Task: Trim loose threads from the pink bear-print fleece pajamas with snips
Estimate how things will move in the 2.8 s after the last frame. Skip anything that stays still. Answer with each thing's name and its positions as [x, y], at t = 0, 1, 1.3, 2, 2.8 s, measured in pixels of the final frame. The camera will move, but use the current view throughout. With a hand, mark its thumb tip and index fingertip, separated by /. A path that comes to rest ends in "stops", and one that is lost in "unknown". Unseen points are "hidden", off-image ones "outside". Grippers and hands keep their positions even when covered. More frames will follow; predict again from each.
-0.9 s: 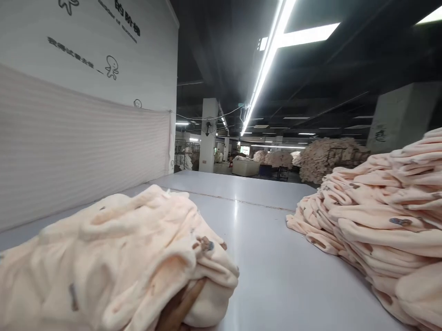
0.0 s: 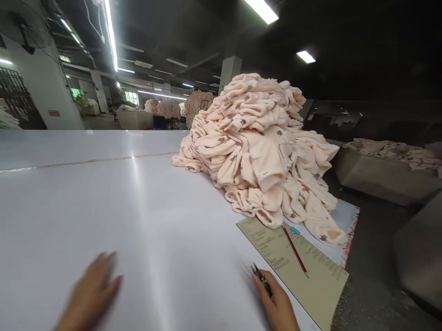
green thread snips: [262, 279] [299, 237] stops
red and black pencil: [295, 250] [305, 235] [325, 246] [320, 245] [320, 245]
right hand: [254, 277]/[255, 276] [307, 244]/[308, 257] [300, 248]/[296, 254] [285, 244]/[292, 258] [284, 244]/[293, 258]

